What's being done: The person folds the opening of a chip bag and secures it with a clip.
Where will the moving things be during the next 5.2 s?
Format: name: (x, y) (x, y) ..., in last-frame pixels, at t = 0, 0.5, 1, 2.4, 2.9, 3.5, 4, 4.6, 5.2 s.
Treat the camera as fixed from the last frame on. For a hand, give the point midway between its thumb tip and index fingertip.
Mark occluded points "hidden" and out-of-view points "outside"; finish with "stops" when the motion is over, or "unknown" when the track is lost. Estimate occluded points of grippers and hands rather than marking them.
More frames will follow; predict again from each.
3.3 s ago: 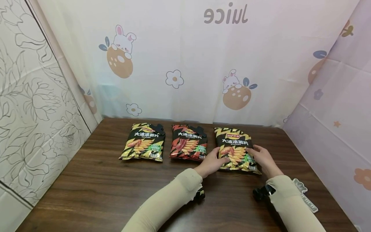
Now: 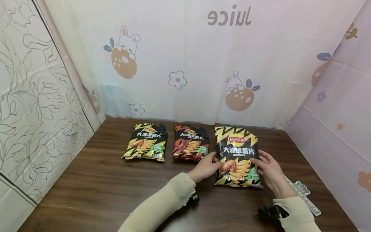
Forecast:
yellow and black chip bag: (238, 157) (233, 159) (226, 160) (207, 161) (201, 162) (197, 163) (195, 162) stops
left hand: (226, 158) (221, 157) (215, 157) (197, 156) (190, 156) (189, 159) (188, 160) (187, 160) (184, 158)
right hand: (260, 154) (256, 156) (251, 156) (232, 160) (227, 160) (225, 156) (225, 142) (220, 144) (221, 143)

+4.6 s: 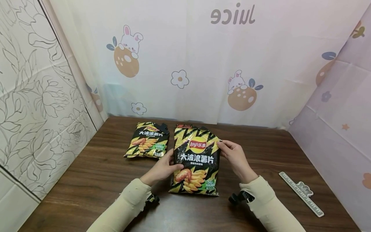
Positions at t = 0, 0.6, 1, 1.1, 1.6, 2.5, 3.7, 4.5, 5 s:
left hand: (188, 159) (186, 157) (181, 144) (179, 141) (178, 126) (212, 128) (212, 133) stops

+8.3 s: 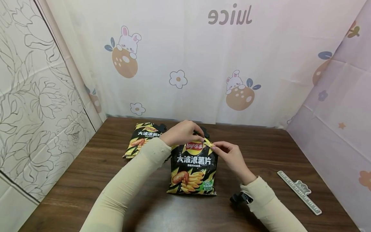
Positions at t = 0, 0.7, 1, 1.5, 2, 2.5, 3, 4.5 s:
right hand: (217, 147) (218, 147) (217, 147) (217, 147) (217, 148) (220, 149) (233, 148) (297, 164)

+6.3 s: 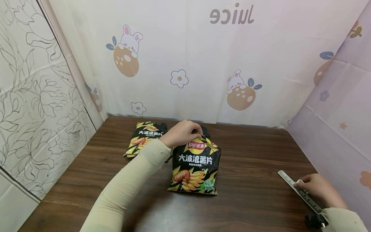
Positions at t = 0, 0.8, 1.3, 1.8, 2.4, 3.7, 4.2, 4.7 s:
white piano-key bag clip: hidden (295, 189) (288, 184) (277, 171) (261, 152) (224, 139) (221, 140) (220, 143)

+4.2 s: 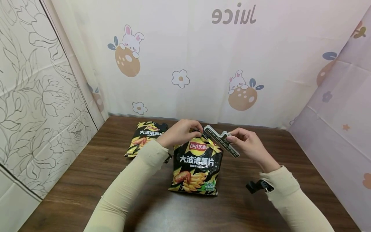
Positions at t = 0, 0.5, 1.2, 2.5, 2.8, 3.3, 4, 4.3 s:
white piano-key bag clip: (222, 141) (221, 143) (218, 146) stops
left hand: (208, 135) (207, 135) (207, 134) (208, 133) (207, 132) (195, 126) (187, 140) (188, 146)
right hand: (233, 138) (231, 139) (228, 142) (223, 142) stops

